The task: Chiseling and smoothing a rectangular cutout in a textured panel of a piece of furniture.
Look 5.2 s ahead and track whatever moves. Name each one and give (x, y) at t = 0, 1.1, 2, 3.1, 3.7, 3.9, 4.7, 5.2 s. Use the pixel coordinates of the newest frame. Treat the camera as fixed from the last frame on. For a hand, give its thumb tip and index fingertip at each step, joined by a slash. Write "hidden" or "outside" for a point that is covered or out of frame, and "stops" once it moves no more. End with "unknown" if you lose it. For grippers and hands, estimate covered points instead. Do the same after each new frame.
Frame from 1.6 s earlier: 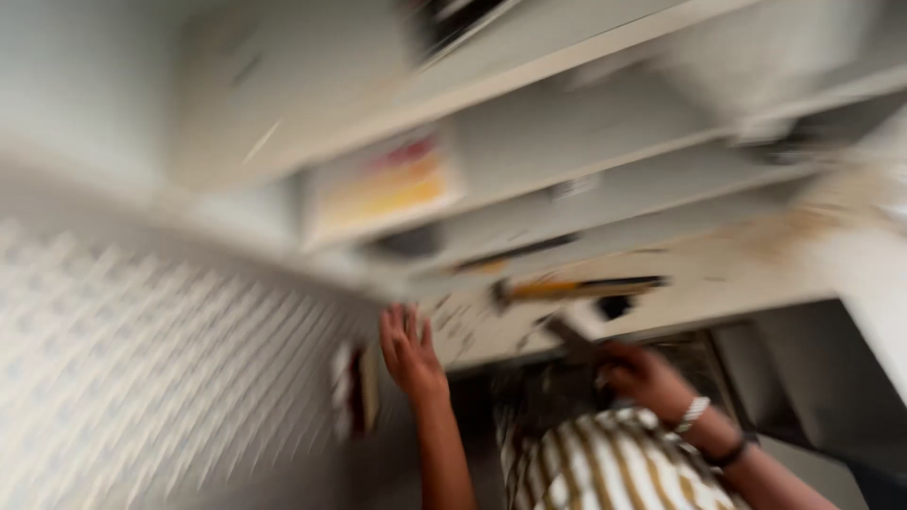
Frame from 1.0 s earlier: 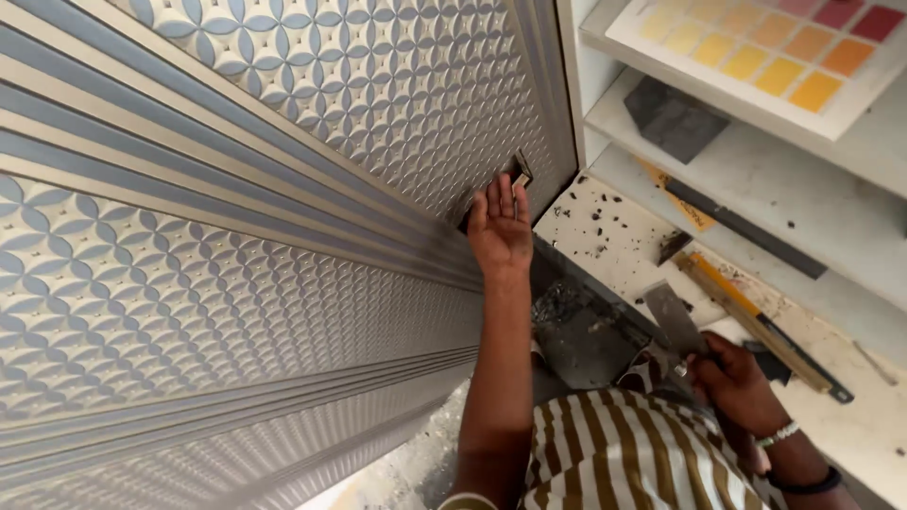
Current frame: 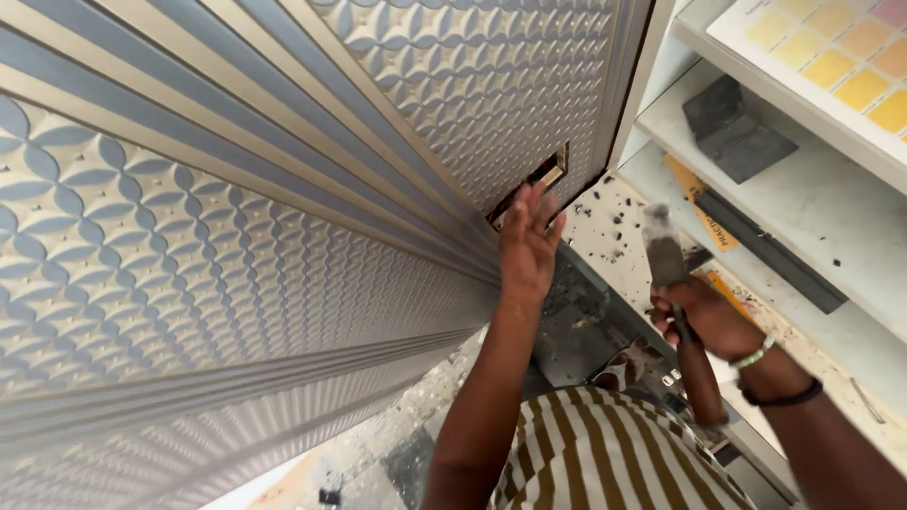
wide chisel with brown wooden handle: (680, 320) (641, 211) (627, 215) (655, 216) (638, 214) (633, 213) (639, 217) (632, 229)
left hand: (522, 212)/(522, 184) (584, 202)/(590, 224) (571, 219)/(580, 234) (591, 214)/(594, 227) (565, 205)/(577, 221) (569, 202)/(583, 216) (569, 217)/(569, 227) (563, 227)/(552, 253)
right hand: (657, 285)/(663, 309) (648, 227)/(662, 211) (637, 234)/(641, 216) (664, 233)/(674, 217) (642, 238)/(657, 226) (640, 234)/(656, 221) (641, 239)/(646, 214) (640, 237)/(647, 219)

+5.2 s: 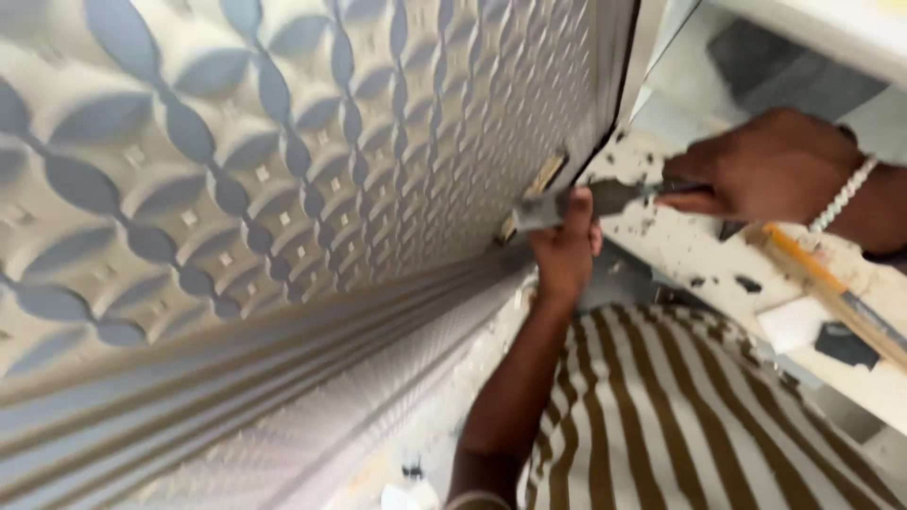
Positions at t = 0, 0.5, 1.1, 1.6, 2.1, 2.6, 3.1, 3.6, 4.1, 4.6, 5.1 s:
wide chisel with brown wooden handle: (658, 190) (649, 187) (659, 224) (693, 218) (681, 218) (547, 334) (547, 336) (615, 273) (647, 185) (679, 152) (689, 148)
left hand: (575, 193)/(566, 224) (576, 180)/(576, 204) (584, 207)/(586, 223) (683, 218)/(680, 204) (706, 232)/(691, 197) (581, 348)/(569, 321) (575, 344)/(563, 320) (633, 288)/(619, 263) (588, 196)/(590, 181) (586, 162)/(563, 137) (582, 156)/(569, 148)
right hand: (665, 208)/(674, 180) (661, 209)/(682, 183) (677, 253)/(671, 224) (740, 263)/(730, 220) (765, 224)/(747, 179) (502, 172)/(503, 180) (499, 160)/(503, 162) (667, 313)/(648, 270) (750, 202)/(698, 180) (789, 163)/(739, 143) (818, 105)/(774, 94)

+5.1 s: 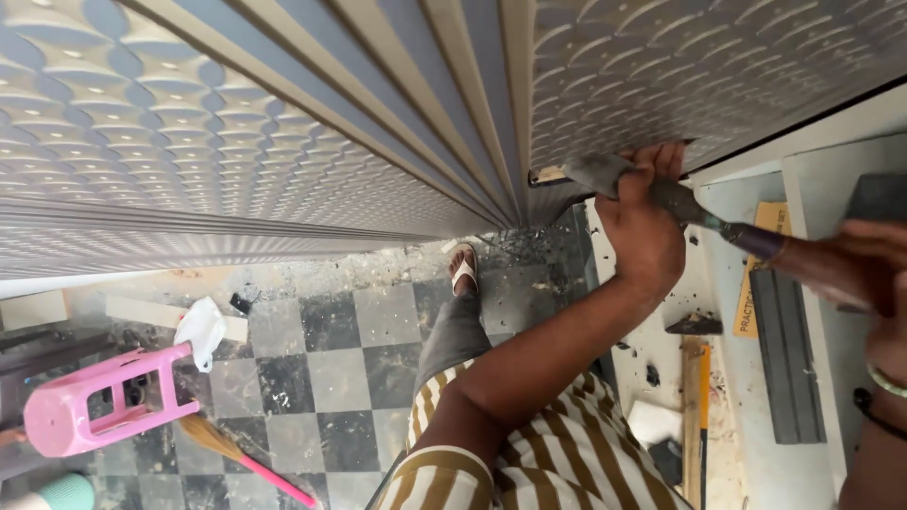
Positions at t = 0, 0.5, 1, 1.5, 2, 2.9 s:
wide chisel with brown wooden handle: (731, 232) (762, 215) (771, 203) (771, 212) (758, 206) (743, 233)
left hand: (643, 169)/(638, 152) (757, 185)/(784, 225) (759, 174)/(794, 210) (765, 171)/(798, 208) (735, 165)/(768, 200) (699, 180)/(733, 205)
right hand: (858, 274)/(829, 238) (786, 249)/(757, 221) (796, 243)/(735, 218) (738, 203)/(706, 201) (726, 179)/(703, 203) (800, 285)/(795, 248)

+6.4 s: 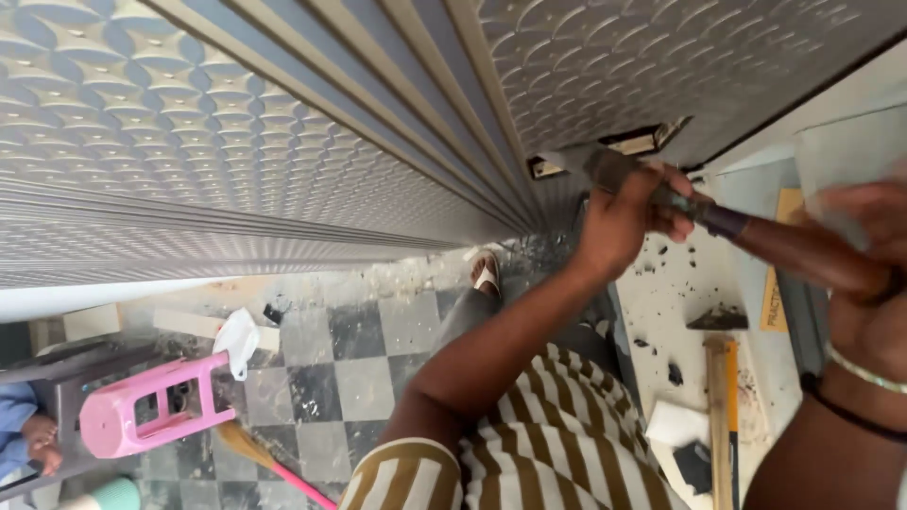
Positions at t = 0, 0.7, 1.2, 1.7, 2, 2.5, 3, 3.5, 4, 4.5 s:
wide chisel with brown wooden handle: (711, 217) (709, 214) (709, 212) (693, 242) (699, 228) (708, 267) (725, 321) (737, 356) (714, 354) (668, 323)
left hand: (650, 159)/(679, 183) (646, 164)/(678, 187) (650, 164)/(681, 185) (649, 185)/(674, 212) (645, 177)/(671, 200) (670, 216)/(692, 242) (585, 156)/(600, 147) (563, 168)/(576, 181) (561, 100)/(577, 99) (577, 169)/(582, 186)
right hand: outside/(851, 206) (898, 231)/(874, 193) unknown

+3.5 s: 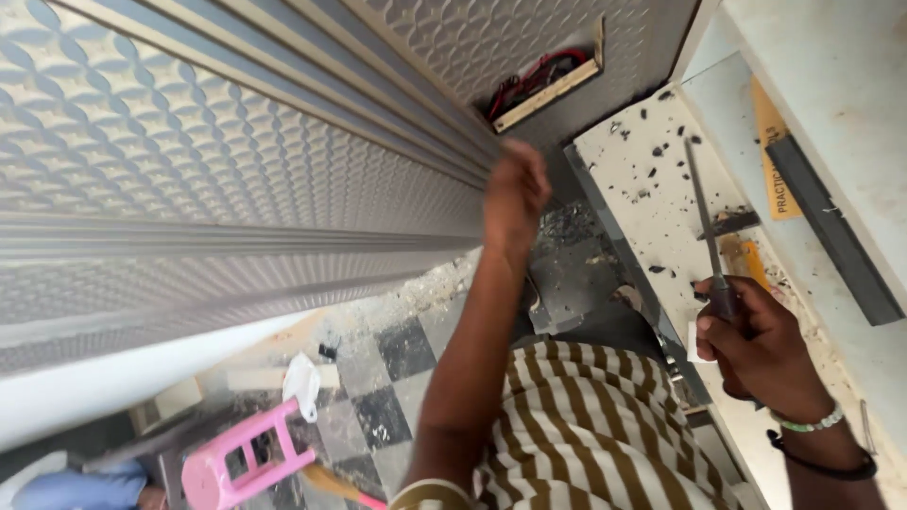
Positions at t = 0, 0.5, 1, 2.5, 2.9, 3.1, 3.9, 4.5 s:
wide chisel with brown wooden handle: (719, 283) (696, 288) (652, 271) (574, 139) (571, 138) (572, 130) (571, 135) (562, 134)
left hand: (491, 157)/(507, 165) (463, 98)/(477, 91) (510, 153)/(520, 167) (576, 101)/(560, 132) (573, 102)/(557, 137) (575, 98)/(558, 135) (572, 106)/(556, 137) (565, 99)/(550, 135)
right hand: (700, 323)/(697, 295) (687, 326)/(681, 296) (647, 297)/(627, 278) (587, 143)/(583, 180) (590, 145)/(596, 179) (587, 146)/(597, 178) (587, 148)/(597, 183) (578, 150)/(591, 185)

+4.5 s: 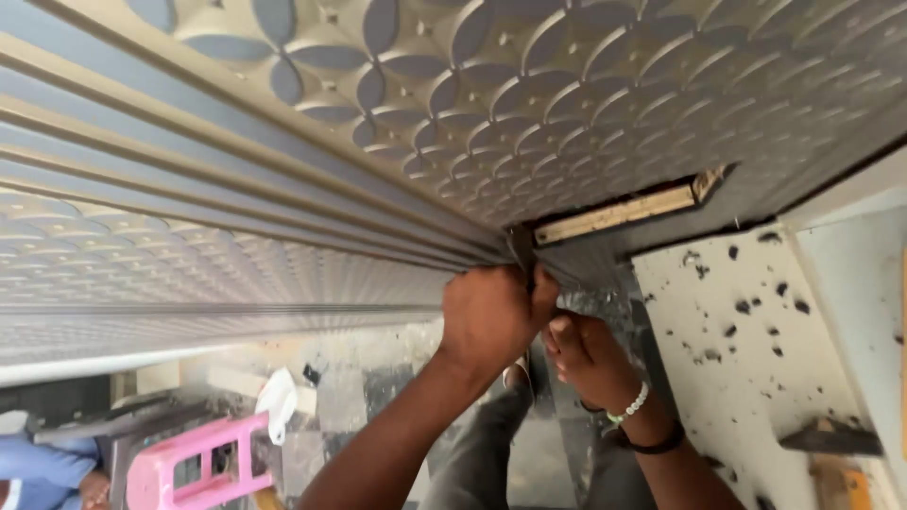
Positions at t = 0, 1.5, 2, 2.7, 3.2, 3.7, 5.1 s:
wide chisel with brown wooden handle: (541, 299) (542, 302) (541, 298) (550, 300) (554, 302) (548, 301) outside
left hand: (547, 270)/(523, 301) (547, 273)/(520, 303) (546, 269)/(519, 298) (556, 266)/(531, 298) (561, 273)/(532, 299) (554, 269)/(530, 301) (547, 269)/(577, 304)
right hand: (559, 321)/(570, 358) (558, 324)/(566, 358) (558, 316)/(562, 353) (563, 316)/(574, 353) (568, 321)/(573, 358) (558, 320)/(566, 348) outside

